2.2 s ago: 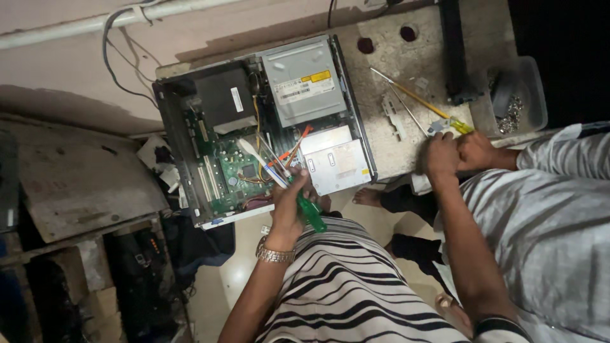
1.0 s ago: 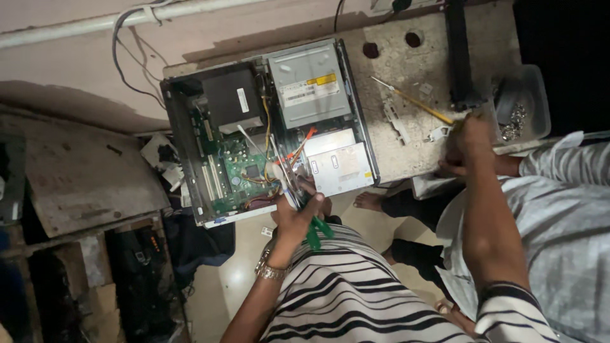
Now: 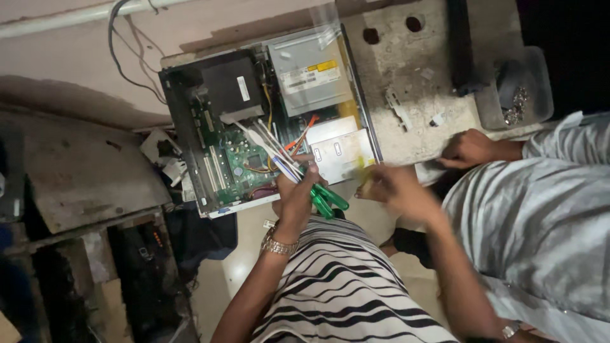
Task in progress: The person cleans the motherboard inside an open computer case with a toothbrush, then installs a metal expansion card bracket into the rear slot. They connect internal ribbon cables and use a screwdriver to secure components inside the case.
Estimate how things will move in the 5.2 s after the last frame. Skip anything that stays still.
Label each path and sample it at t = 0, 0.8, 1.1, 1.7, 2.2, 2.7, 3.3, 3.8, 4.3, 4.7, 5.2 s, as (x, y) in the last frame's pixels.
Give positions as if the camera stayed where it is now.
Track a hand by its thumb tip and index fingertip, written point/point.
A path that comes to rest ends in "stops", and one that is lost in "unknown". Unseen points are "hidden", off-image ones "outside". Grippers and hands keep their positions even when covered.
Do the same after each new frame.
green screwdriver and white toothbrush bunch: (298, 178) (306, 183) (301, 185) (337, 174) (349, 174) (377, 186) (381, 177) (399, 168) (450, 148) (493, 105) (526, 191)
green-handled screwdriver: (309, 178) (309, 184) (309, 190) (342, 176) (355, 167) (379, 183) (386, 180) (404, 166) (455, 148) (485, 166) (530, 191)
long yellow screwdriver: (351, 119) (298, 174) (301, 186) (338, 167) (349, 151) (373, 189) (374, 174) (399, 169) (445, 150) (488, 99) (523, 189)
left hand: (314, 169)/(312, 166) (336, 182)/(325, 184) (302, 152)/(292, 166) (339, 131)/(342, 151) (345, 165)/(350, 174) (400, 173)/(394, 172) (399, 185)/(397, 171) (307, 185)/(307, 173) (230, 188)/(229, 186) (233, 194)/(231, 190) (228, 204)/(226, 200)
right hand: (379, 184)/(377, 175) (331, 225)/(329, 199) (342, 231)/(341, 206) (355, 234)/(355, 204) (362, 217)/(364, 199) (379, 227)/(395, 194) (336, 140)/(350, 136) (364, 169)/(364, 158) (413, 139)/(423, 126) (466, 94)/(499, 73) (426, 137)/(429, 125)

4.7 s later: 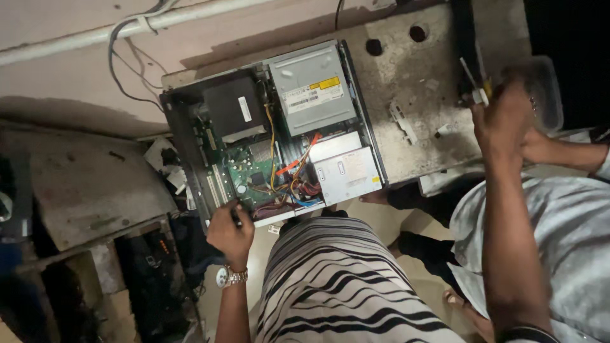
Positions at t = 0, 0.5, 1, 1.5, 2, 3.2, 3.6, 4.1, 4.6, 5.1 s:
green screwdriver and white toothbrush bunch: (500, 112) (535, 201) (535, 201) (535, 201) (535, 201) hidden hidden hidden hidden hidden
green-handled screwdriver: (493, 175) (539, 202) (539, 202) (539, 202) (539, 202) hidden hidden hidden hidden hidden
long yellow screwdriver: (496, 105) (532, 197) (532, 197) (532, 197) (532, 197) hidden hidden hidden hidden hidden
white plastic bracket: (401, 122) (401, 122) (407, 136) (281, 213) (233, 270) hidden hidden hidden hidden hidden
small metal bracket: (445, 130) (436, 137) (392, 165) (332, 204) (307, 231) (403, 176) hidden hidden hidden hidden
left hand: (237, 205)/(235, 201) (233, 215)/(230, 211) (236, 210)/(233, 207) (323, 219)/(306, 196) (255, 260)/(252, 258) (288, 283)/(284, 286) (242, 247)/(242, 244) (189, 208)/(181, 199) (183, 216)/(175, 210) (188, 216)/(168, 212)
right hand: (472, 101)/(506, 80) (431, 141)/(435, 130) (397, 124)/(404, 114) (343, 202)/(337, 185) (306, 234)/(295, 220) (423, 170)/(418, 162) (452, 138)/(450, 137) (433, 92)/(438, 94) (512, 92)/(534, 85) (425, 92)/(428, 80)

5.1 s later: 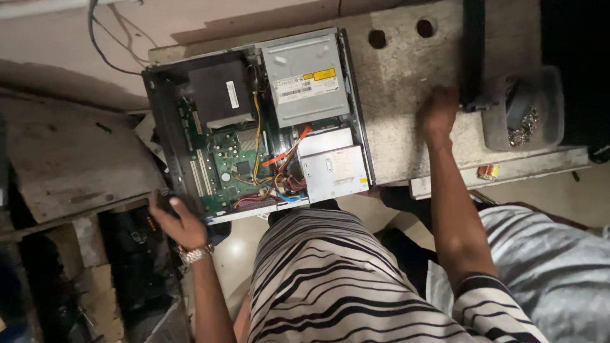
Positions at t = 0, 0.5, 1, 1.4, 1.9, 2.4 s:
left hand: (173, 197)/(154, 191) (291, 218)/(284, 211) (150, 204)/(120, 199) (203, 266)/(175, 261) (206, 272)/(179, 268) (207, 259)/(186, 252)
right hand: (428, 90)/(433, 78) (321, 216)/(319, 204) (446, 74)/(450, 61) (432, 51)/(432, 51) (426, 48)/(429, 47) (540, 108)/(550, 102)

